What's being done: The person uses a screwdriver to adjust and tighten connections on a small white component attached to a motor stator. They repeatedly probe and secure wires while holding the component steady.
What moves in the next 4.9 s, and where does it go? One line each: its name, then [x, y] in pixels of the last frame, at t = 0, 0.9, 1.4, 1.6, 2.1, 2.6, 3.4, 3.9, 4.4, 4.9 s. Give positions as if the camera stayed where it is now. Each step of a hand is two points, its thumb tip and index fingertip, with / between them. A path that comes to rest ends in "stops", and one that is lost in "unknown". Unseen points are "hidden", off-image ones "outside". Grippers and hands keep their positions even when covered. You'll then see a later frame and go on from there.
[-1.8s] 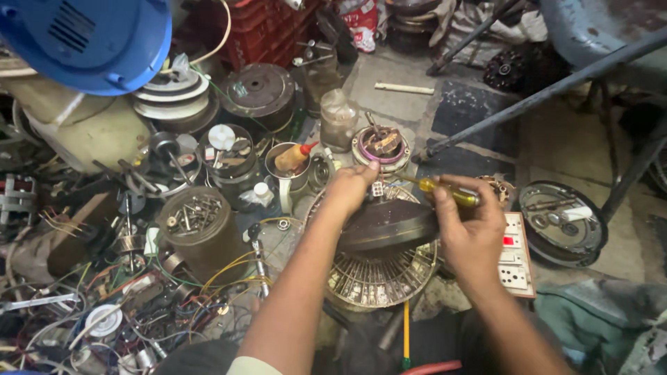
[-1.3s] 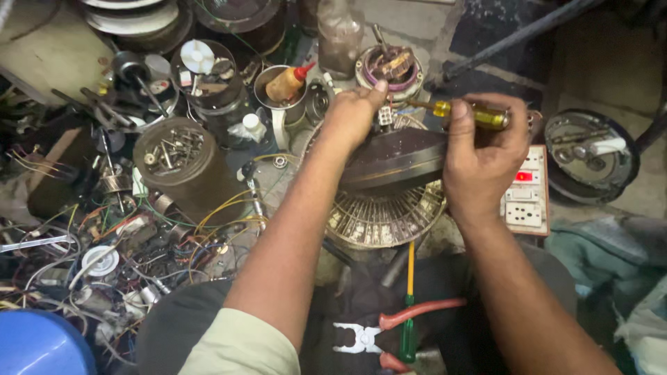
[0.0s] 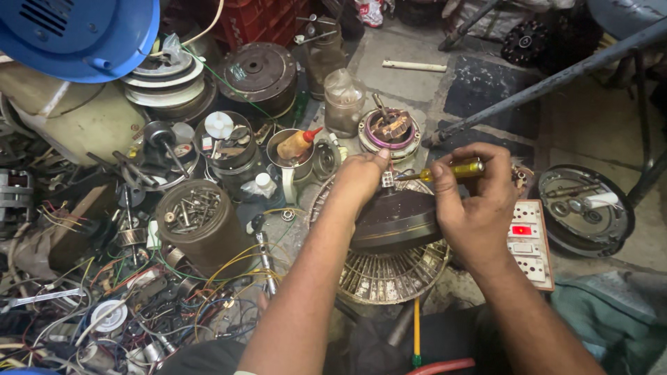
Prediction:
yellow-handled screwdriver: [436, 174] [408, 182] [399, 182] [397, 183] hidden hidden [422, 187] [413, 189] [407, 186] [405, 187]
right hand: [437, 165]/[461, 155] [410, 192]/[407, 172] [410, 180]/[423, 178] [410, 191]/[420, 182] [420, 195]/[408, 186] [418, 192]/[415, 182] [427, 204]/[420, 181] [426, 204]/[424, 188] [436, 216]/[422, 198] [417, 201]/[404, 187]

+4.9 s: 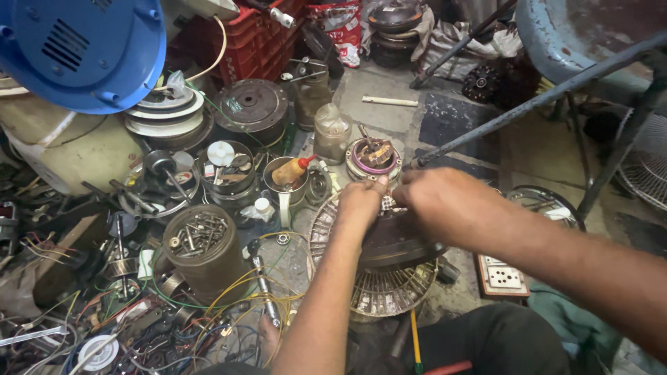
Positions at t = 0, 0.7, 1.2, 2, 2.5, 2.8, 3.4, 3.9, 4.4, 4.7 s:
yellow-handled screwdriver: [403, 205] [400, 206] hidden hidden [442, 180] [411, 188] [433, 175] [406, 204] [397, 205] [393, 199]
right hand: [416, 216]/[403, 205] [421, 214]/[422, 211] [418, 209]/[417, 201] [420, 206]/[419, 198] [430, 192]/[425, 178] [399, 207]/[392, 192] [434, 191]/[430, 188] [433, 215]/[415, 200] [424, 214]/[404, 198] [423, 201]/[392, 192]

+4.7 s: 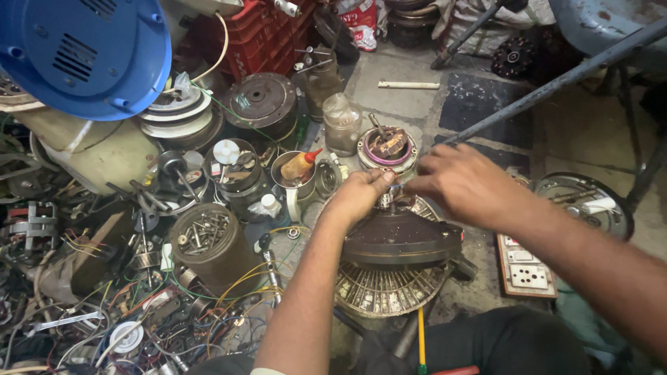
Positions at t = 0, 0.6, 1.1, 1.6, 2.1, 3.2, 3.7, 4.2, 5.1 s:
yellow-handled screwdriver: [401, 195] [426, 206] [415, 192] [411, 189] [402, 186] [537, 179] [440, 184] [419, 187] [405, 183]
right hand: [434, 197]/[401, 188] [414, 219]/[416, 211] [404, 209]/[408, 200] [404, 206]/[405, 199] [395, 205]/[405, 187] [509, 192]/[501, 192] [417, 195]/[412, 189] [401, 204]/[400, 198] [397, 204]/[393, 196]

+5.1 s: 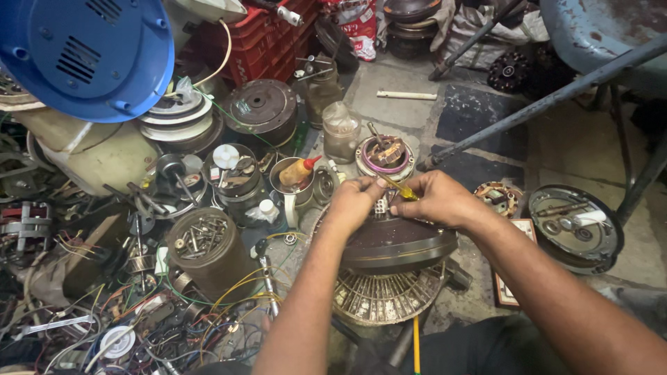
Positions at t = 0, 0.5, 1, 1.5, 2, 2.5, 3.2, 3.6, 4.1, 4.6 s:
yellow-handled screwdriver: [404, 192] [402, 190] [401, 193] [415, 189] [404, 198] [408, 187] [418, 191] [416, 188] [417, 187] [423, 189]
right hand: [396, 212]/[392, 205] [395, 211]/[392, 201] [400, 210]/[403, 205] [411, 204]/[403, 198] [403, 214]/[397, 206] [404, 204]/[398, 200] [404, 214]/[400, 199] [403, 213]/[395, 198] [407, 211]/[396, 196] [412, 205]/[402, 192]

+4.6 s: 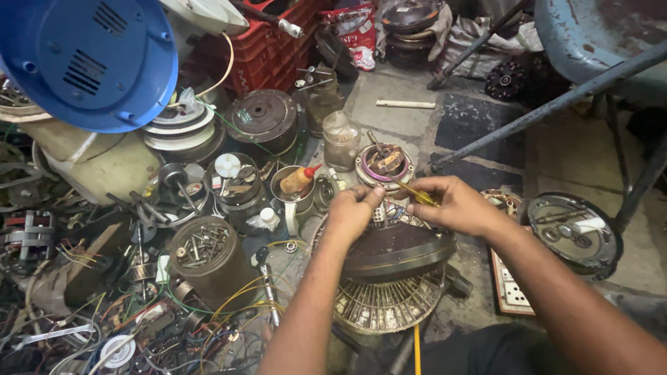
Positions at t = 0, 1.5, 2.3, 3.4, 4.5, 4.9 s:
yellow-handled screwdriver: [420, 195] [405, 205] [399, 204] [405, 207] [400, 202] [398, 200]
right hand: [410, 211]/[400, 197] [397, 219]/[393, 206] [402, 218]/[398, 213] [397, 222]/[395, 219] [397, 219]/[398, 211] [389, 217]/[392, 211]

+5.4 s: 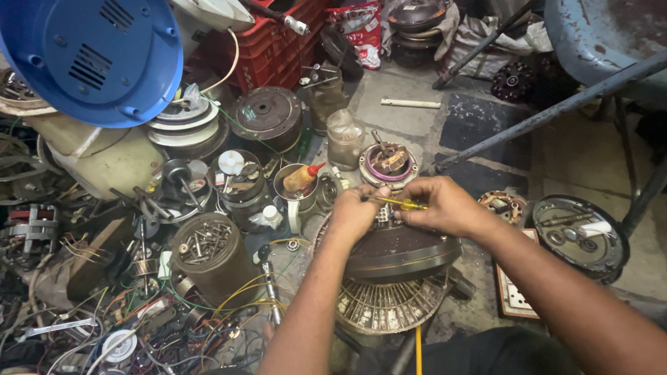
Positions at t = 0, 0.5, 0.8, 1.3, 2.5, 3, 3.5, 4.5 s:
yellow-handled screwdriver: [405, 205] [408, 208] [410, 203] [411, 197] [416, 221] [415, 220] [403, 207] [406, 205]
left hand: [387, 189]/[380, 199] [388, 191]/[387, 192] [388, 190]/[394, 191] [387, 193]/[399, 199] [391, 188]/[401, 202] [392, 189]/[401, 203] [394, 189]/[397, 188] [397, 188]/[402, 188]
right hand: [398, 220]/[394, 209] [397, 221]/[394, 211] [398, 222]/[408, 203] [398, 220]/[403, 185] [431, 233]/[420, 217] [430, 233]/[422, 221] [426, 217]/[421, 212] [429, 218]/[424, 211]

